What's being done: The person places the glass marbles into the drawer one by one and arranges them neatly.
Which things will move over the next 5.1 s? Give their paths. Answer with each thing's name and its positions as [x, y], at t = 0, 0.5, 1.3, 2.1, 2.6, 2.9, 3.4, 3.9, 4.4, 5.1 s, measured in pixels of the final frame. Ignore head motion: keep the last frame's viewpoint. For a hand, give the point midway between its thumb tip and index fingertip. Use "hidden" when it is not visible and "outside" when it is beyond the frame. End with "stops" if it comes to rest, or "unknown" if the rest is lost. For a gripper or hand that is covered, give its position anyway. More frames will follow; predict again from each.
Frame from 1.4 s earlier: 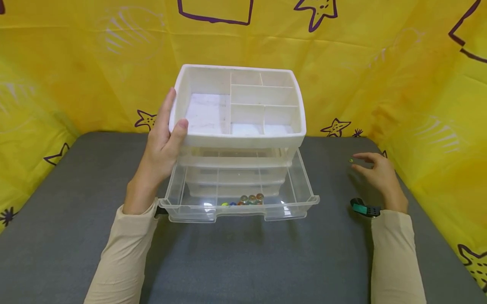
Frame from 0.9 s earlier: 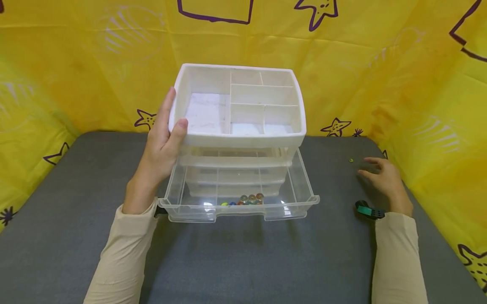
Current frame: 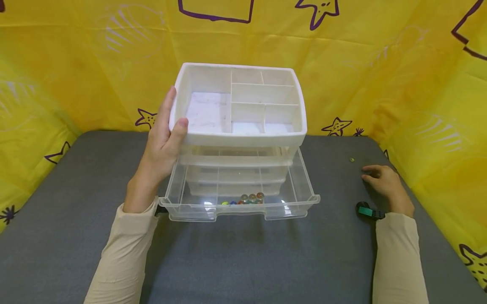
glass marble with green swirl: hidden [360, 172] [358, 169] [355, 156] [354, 152] [352, 150] [347, 148] [346, 145] [344, 144] [337, 146]
right hand: [363, 172] [359, 174] [356, 168] [353, 157] [352, 153] [349, 151] [344, 150] [343, 148] [341, 147] [334, 150]

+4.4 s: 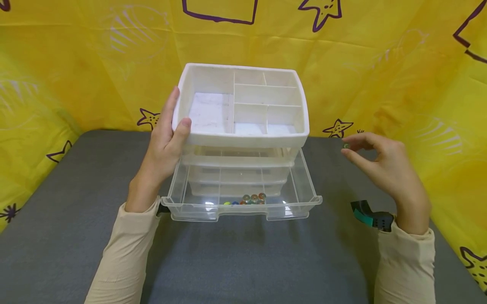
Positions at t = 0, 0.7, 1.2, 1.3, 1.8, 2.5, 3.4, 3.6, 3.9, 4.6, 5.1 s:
glass marble with green swirl: [346, 145] [339, 147] [329, 151] [327, 151] [322, 157] [305, 166] [287, 173] [286, 174] [284, 175] [277, 176] [268, 185]
right hand: [343, 149] [337, 152] [327, 156] [325, 158] [319, 163] [301, 170] [283, 179] [283, 181] [282, 183] [275, 183] [263, 191]

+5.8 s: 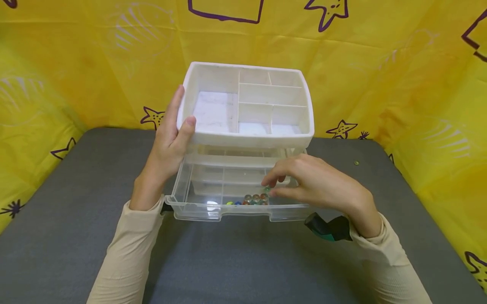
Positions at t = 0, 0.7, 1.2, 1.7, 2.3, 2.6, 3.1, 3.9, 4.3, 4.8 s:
glass marble with green swirl: [267, 190] [245, 192] stops
right hand: [264, 194] [267, 186] [288, 167] [306, 160] [315, 156] [320, 154] [327, 155] [336, 157] [340, 161] [344, 165]

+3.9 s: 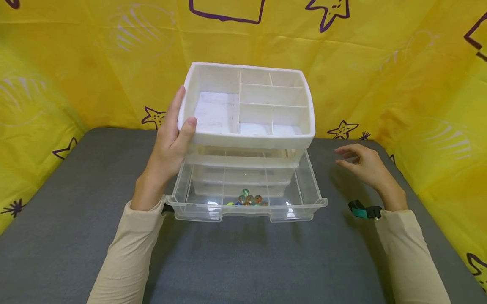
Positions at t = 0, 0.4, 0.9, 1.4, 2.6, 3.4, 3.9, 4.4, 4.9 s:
glass marble with yellow swirl: [357, 164] [357, 164] [357, 164] [357, 164] [351, 168] [346, 162] [341, 158] [339, 152] [332, 149]
right hand: [337, 158] [341, 161] [345, 166] [348, 168] [351, 169] [343, 163] [340, 160] [338, 154] [331, 152]

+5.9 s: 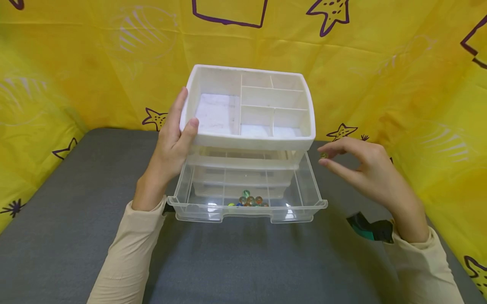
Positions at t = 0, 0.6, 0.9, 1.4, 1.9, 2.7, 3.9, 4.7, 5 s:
glass marble with yellow swirl: [324, 155] [311, 161] [298, 164] [284, 167] [270, 175] [262, 185] [252, 194] stops
right hand: [321, 163] [308, 169] [295, 173] [280, 174] [268, 183] [257, 194] [259, 189] [269, 190] [267, 198]

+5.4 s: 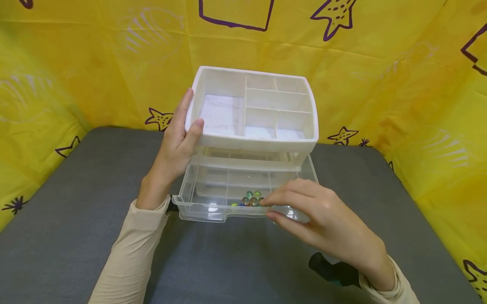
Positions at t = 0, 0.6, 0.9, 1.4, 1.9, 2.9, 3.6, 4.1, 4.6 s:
clear plastic drawer: [250, 192] [250, 192] [250, 192] [250, 192] [250, 192] [251, 190] [252, 184] [251, 175] [250, 167]
right hand: [264, 215] [254, 230] [248, 244] [236, 254] [224, 253] [241, 219] [243, 208] [241, 194] [239, 179]

